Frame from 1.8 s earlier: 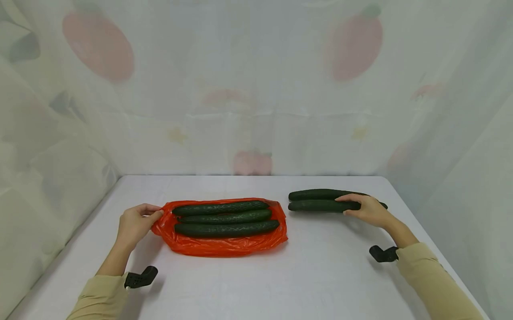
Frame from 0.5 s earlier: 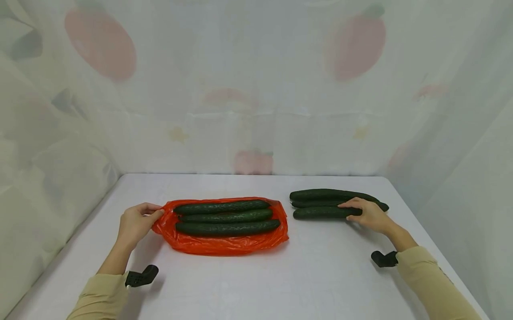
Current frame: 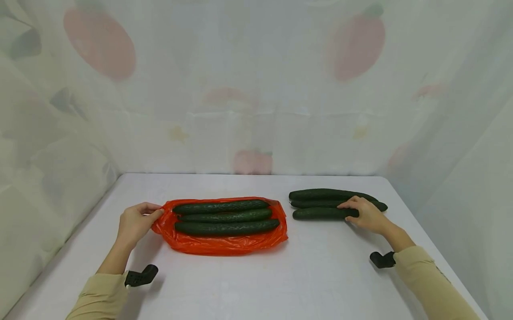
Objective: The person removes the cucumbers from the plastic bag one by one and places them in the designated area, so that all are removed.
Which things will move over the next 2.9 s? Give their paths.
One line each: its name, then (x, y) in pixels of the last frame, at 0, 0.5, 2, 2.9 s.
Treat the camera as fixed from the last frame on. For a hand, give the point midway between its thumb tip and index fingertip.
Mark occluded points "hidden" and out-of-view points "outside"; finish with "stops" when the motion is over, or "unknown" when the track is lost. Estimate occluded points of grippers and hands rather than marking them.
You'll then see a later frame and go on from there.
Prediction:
right hand: (338, 215) (335, 213) (297, 195) (250, 206)

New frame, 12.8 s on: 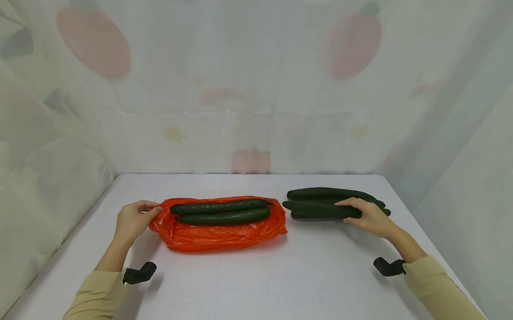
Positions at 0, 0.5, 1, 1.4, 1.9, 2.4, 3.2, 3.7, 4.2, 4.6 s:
long thick dark green cucumber: (337, 212) (344, 222) stops
right hand: (337, 214) (344, 224) (343, 226) (345, 226) (346, 225) (345, 223) (329, 209) (299, 204) (270, 203) (248, 208)

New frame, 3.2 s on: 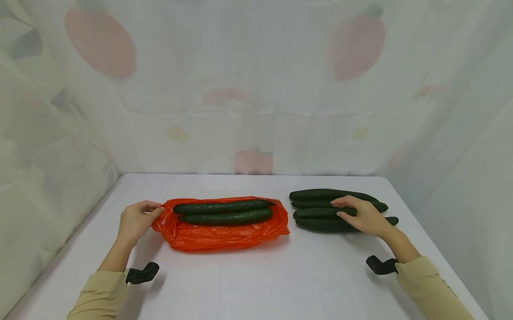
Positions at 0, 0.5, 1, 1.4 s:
right hand: (331, 210) (302, 205) (272, 203) (250, 208)

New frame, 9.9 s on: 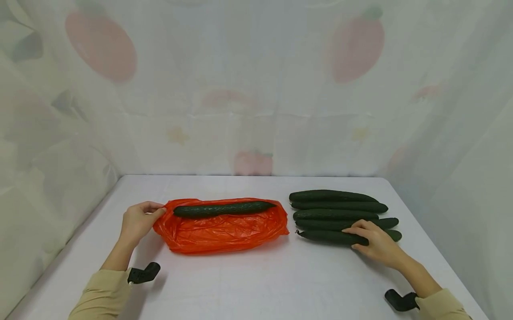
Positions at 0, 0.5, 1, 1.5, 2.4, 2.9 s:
right hand: (345, 242) (345, 241) (346, 240) (344, 239) (322, 221) (293, 210)

